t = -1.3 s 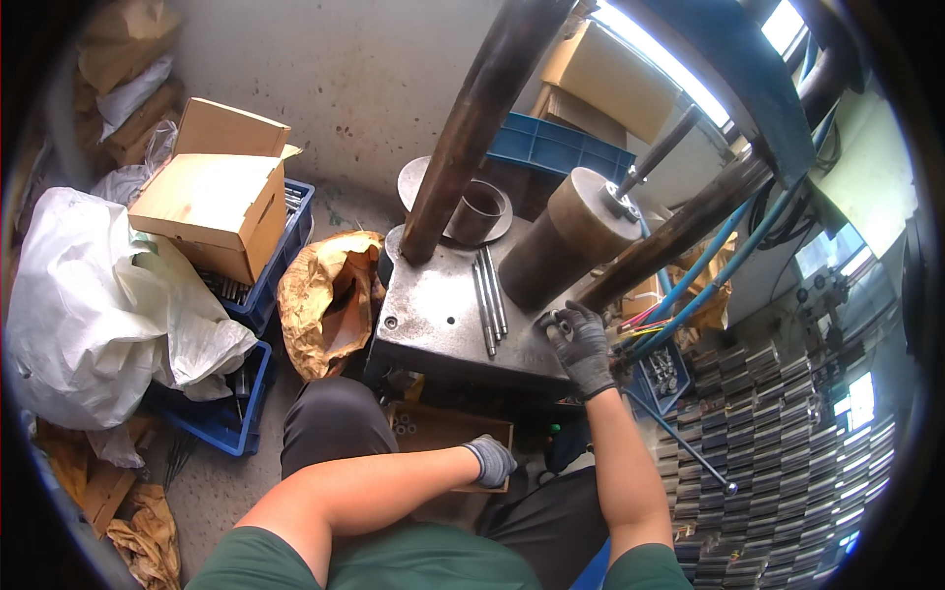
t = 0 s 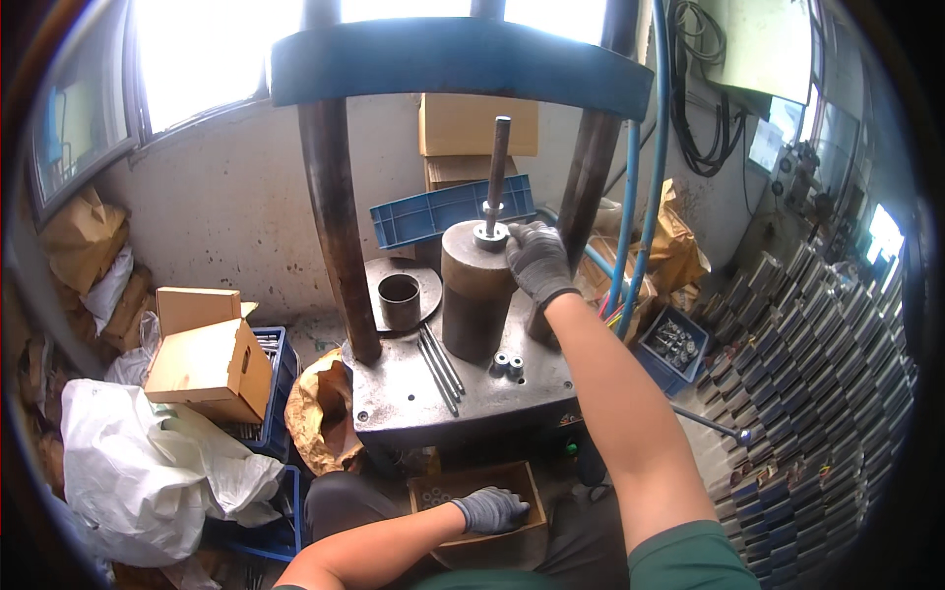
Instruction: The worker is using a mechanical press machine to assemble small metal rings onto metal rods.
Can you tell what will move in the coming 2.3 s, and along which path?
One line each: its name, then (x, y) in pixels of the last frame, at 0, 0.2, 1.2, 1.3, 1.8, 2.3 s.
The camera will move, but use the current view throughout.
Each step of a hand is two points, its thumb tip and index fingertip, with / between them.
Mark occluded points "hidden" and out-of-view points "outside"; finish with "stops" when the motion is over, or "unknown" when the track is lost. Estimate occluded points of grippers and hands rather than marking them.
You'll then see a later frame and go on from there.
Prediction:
long metal rod tool with round head: (498, 177) (498, 177) (444, 188) (443, 188) (455, 185) (483, 161)
left hand: (513, 518)/(514, 508) (524, 462)/(528, 445) (466, 180)/(461, 186) (463, 180)/(458, 188) (473, 180)/(469, 189) (505, 177)/(495, 178)
right hand: (514, 238)/(514, 227) (513, 238)/(512, 227) (497, 238)/(500, 232) (497, 238)/(502, 229) (500, 237)/(507, 229) (615, 337)/(604, 324)

